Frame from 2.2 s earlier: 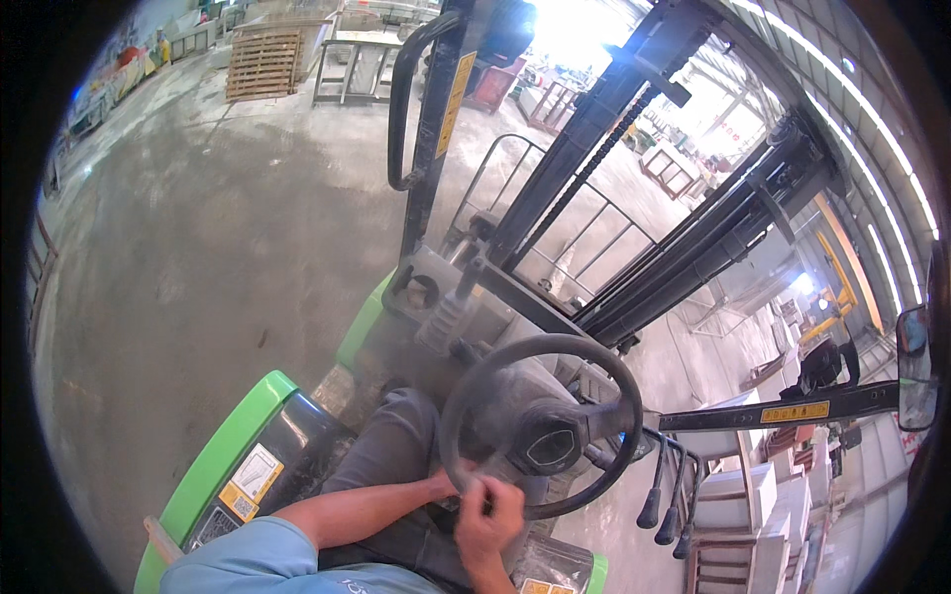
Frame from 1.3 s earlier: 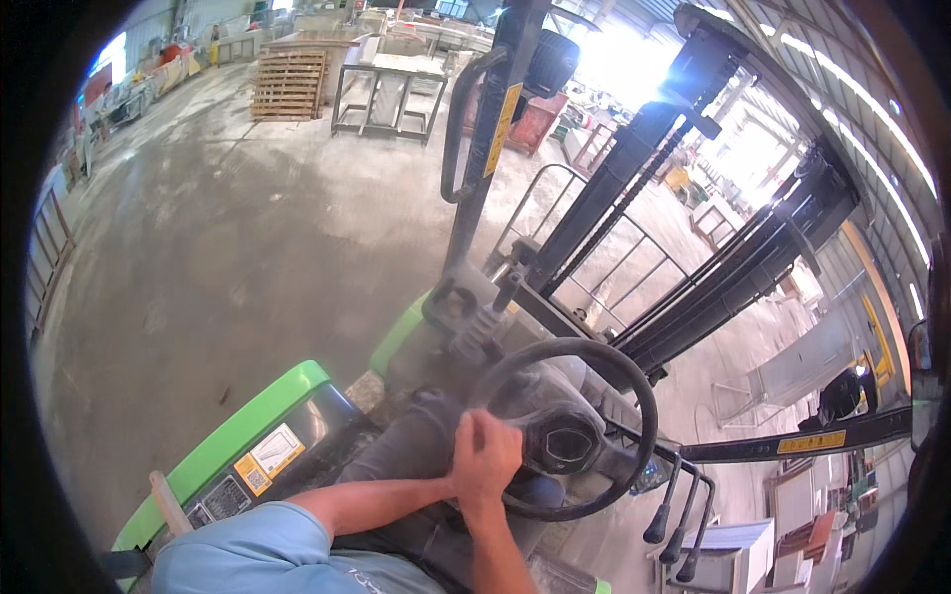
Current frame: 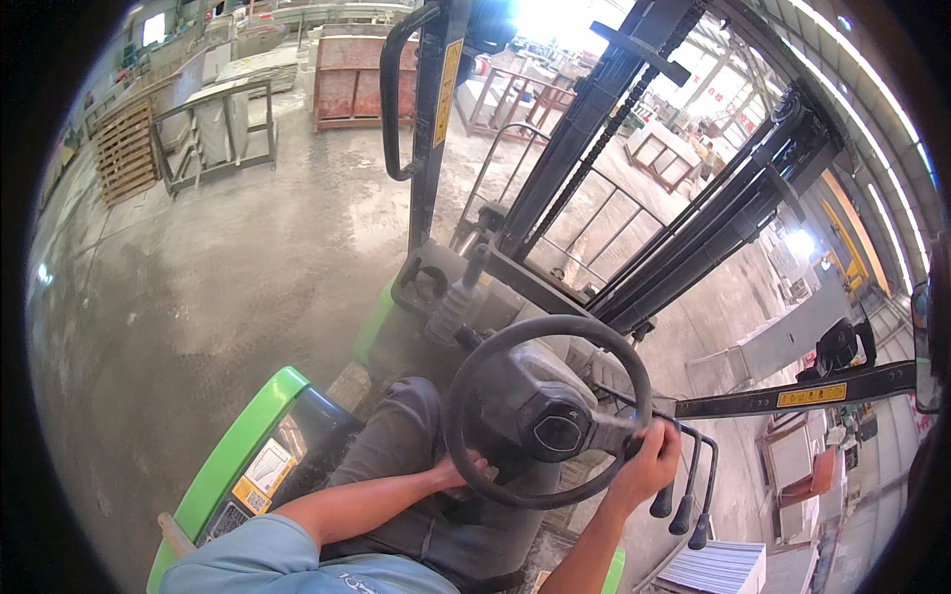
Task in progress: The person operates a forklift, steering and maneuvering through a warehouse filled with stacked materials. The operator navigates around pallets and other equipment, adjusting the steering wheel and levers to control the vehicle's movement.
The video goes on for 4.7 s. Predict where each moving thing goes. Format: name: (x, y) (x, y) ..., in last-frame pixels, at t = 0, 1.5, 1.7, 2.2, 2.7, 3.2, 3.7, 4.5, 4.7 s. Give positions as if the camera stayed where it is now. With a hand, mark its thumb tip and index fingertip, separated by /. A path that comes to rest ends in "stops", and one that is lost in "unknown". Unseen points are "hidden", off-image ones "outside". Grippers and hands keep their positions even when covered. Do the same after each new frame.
black steering wheel: (548, 413) (539, 268) (528, 251) (542, 222) (566, 199) (586, 176) (595, 179) (616, 166) (625, 162)
left hand: (483, 464)/(476, 468) (481, 357)/(475, 362) (473, 340)/(465, 348) (491, 313)/(483, 320) (521, 290)/(513, 297) (540, 271)/(535, 277) (547, 259)/(543, 265) (578, 237)/(571, 243) (592, 233)/(586, 239)
right hand: (658, 422)/(652, 420) (553, 314)/(553, 315) (571, 284)/(572, 287) (596, 229)/(599, 232) (612, 195)/(614, 198) (602, 153)/(603, 154) (556, 172)/(561, 170) (634, 156)/(634, 157) (633, 148)/(634, 149)

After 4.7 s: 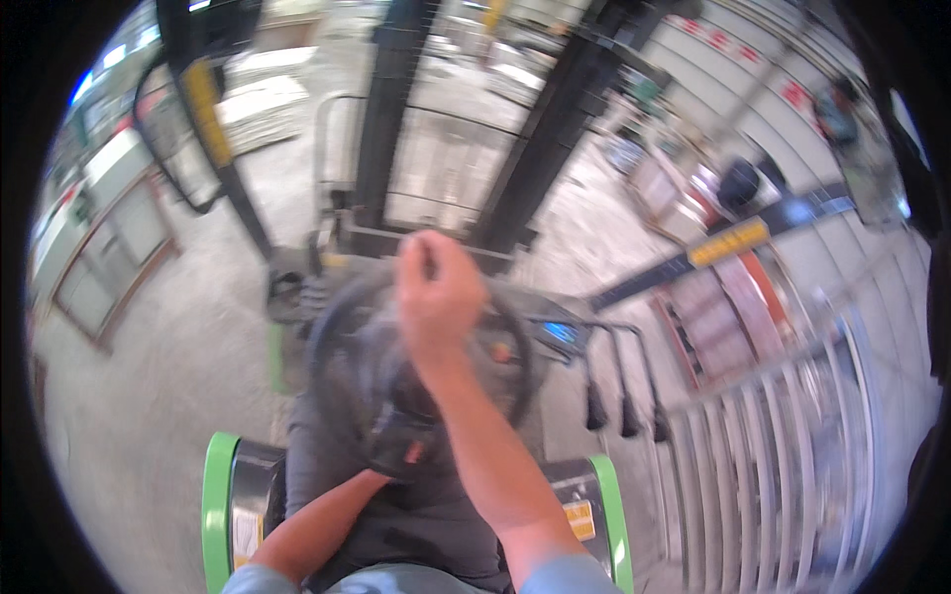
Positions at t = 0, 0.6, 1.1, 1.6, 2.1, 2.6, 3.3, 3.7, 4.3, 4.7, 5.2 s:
black steering wheel: (416, 374) (425, 113) (393, 64) (395, 43) (408, 37) (419, 34) (420, 25) (418, 24) (417, 19) stops
right hand: (414, 242)/(419, 242) (378, 87)/(381, 85) (352, 64)/(355, 61) (373, 35)/(375, 34) (412, 22)/(413, 23) (421, 22)/(423, 21) (421, 15)/(422, 15) (419, 14)/(421, 14) (418, 11)/(419, 11) (415, 9)/(416, 9) (406, 11)/(407, 10)

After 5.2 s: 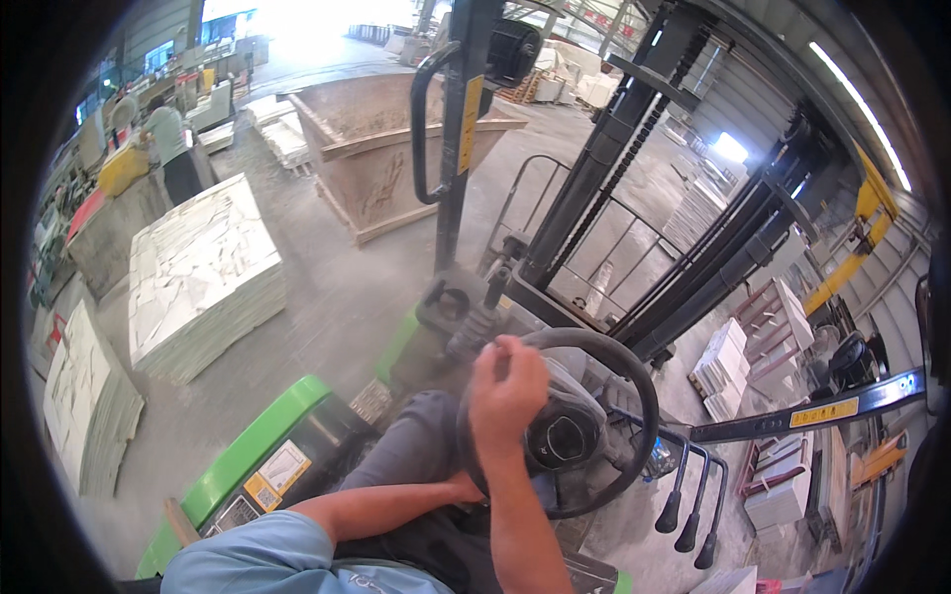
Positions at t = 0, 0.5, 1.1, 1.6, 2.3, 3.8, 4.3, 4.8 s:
black steering wheel: (560, 425) (620, 280) (631, 224) (644, 187) (662, 173) (668, 171) (654, 163) (636, 149)
left hand: (502, 489)/(499, 484) (567, 387)/(560, 388) (594, 297)/(587, 301) (620, 248)/(615, 252) (646, 215)/(643, 217) (660, 196)/(658, 196) (649, 181)/(647, 183) (632, 168)/(632, 169)
right hand: (491, 347)/(500, 341) (564, 289)/(570, 282) (641, 249)/(644, 247) (666, 174)/(666, 175) (647, 167)/(648, 166) (667, 164)/(668, 164) (663, 160)/(663, 160) (634, 153)/(634, 152)

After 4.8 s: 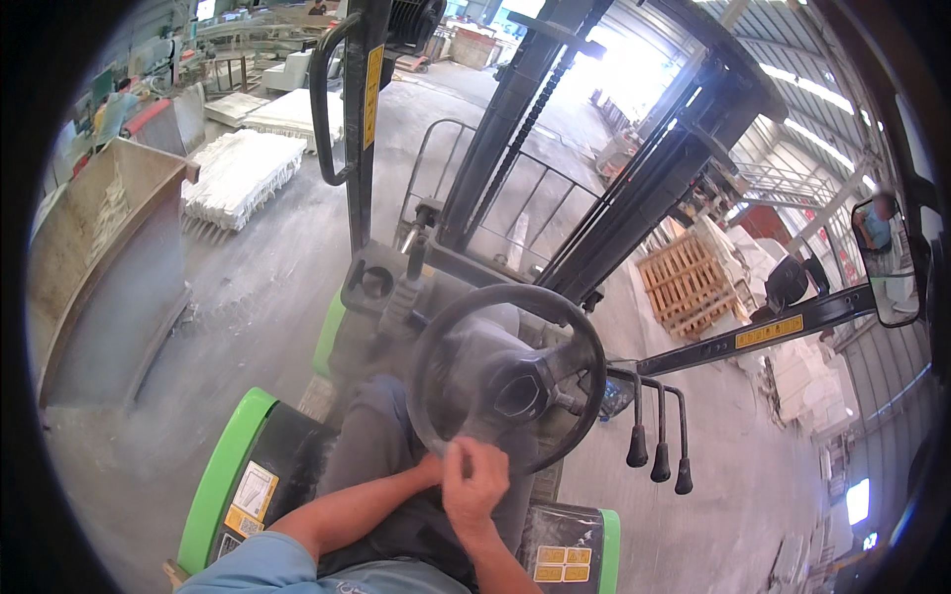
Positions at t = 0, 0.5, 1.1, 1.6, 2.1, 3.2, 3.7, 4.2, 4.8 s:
black steering wheel: (508, 380) (474, 177) (512, 123) (528, 92) (549, 83) (566, 74) (565, 70) (567, 66) (573, 66)
left hand: (472, 465)/(474, 462) (444, 291)/(443, 293) (498, 180)/(496, 184) (517, 126)/(518, 127) (541, 106)/(541, 107) (559, 95)/(558, 97) (556, 86)/(555, 87) (561, 79)/(560, 80) (569, 75)/(568, 76)
right hand: (454, 450)/(458, 442) (448, 141)/(450, 140) (516, 136)/(518, 136) (519, 98)/(521, 96) (543, 87)/(544, 86) (564, 77)/(565, 77) (563, 72)/(563, 72) (565, 68)/(566, 67) (579, 65)/(579, 66)

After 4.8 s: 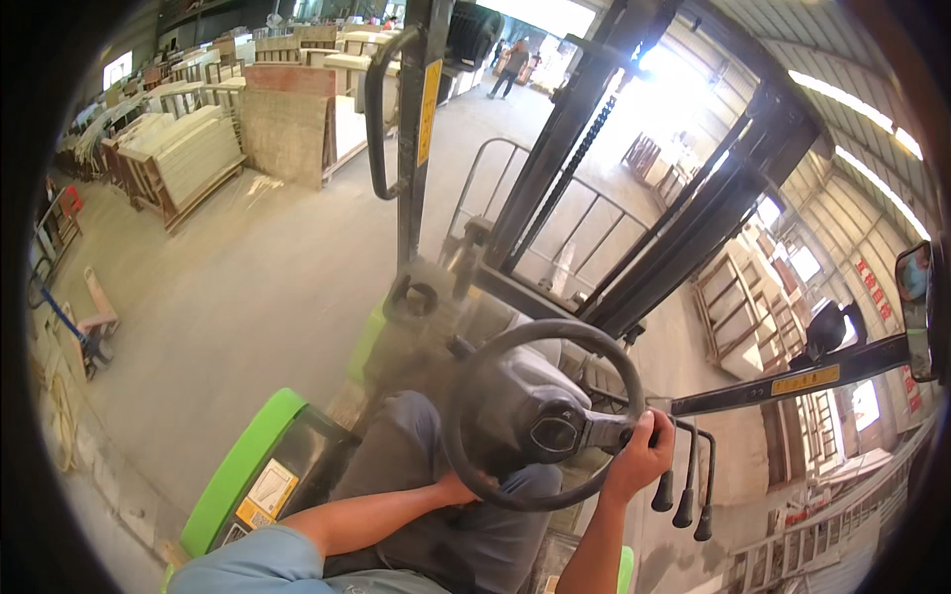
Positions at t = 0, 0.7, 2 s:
black steering wheel: (545, 416) (593, 165) (586, 103)
left hand: (494, 482)/(483, 486) (567, 234)/(560, 240) (578, 130)/(575, 133)
right hand: (649, 412)/(648, 410) (627, 155)/(627, 156) (600, 105)/(601, 105)

